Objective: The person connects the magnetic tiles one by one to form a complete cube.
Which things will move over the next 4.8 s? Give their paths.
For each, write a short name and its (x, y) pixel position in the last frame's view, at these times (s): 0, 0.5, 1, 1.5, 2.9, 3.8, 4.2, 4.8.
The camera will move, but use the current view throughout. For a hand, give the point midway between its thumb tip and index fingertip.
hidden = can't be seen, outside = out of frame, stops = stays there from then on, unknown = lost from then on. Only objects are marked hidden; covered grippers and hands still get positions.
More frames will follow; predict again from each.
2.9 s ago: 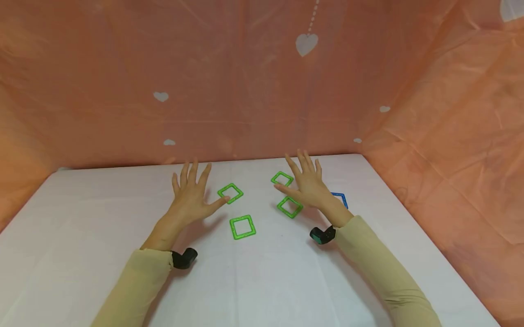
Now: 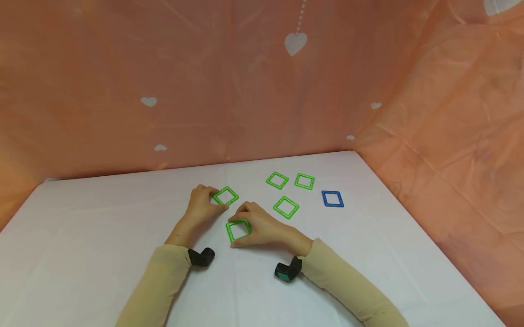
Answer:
green square magnetic tile: (226, 196) (226, 199) (228, 202) (231, 204) (231, 205) (232, 206) (234, 208) (237, 210)
green square magnetic tile: (239, 231) (240, 225) (243, 217) (245, 208) (242, 197) (241, 194) stops
left hand: (218, 200) (219, 201) (222, 203) (223, 204) (223, 205) (224, 208) (224, 214) (224, 204)
right hand: (227, 234) (231, 226) (235, 215) (240, 205) (240, 193) (241, 192) stops

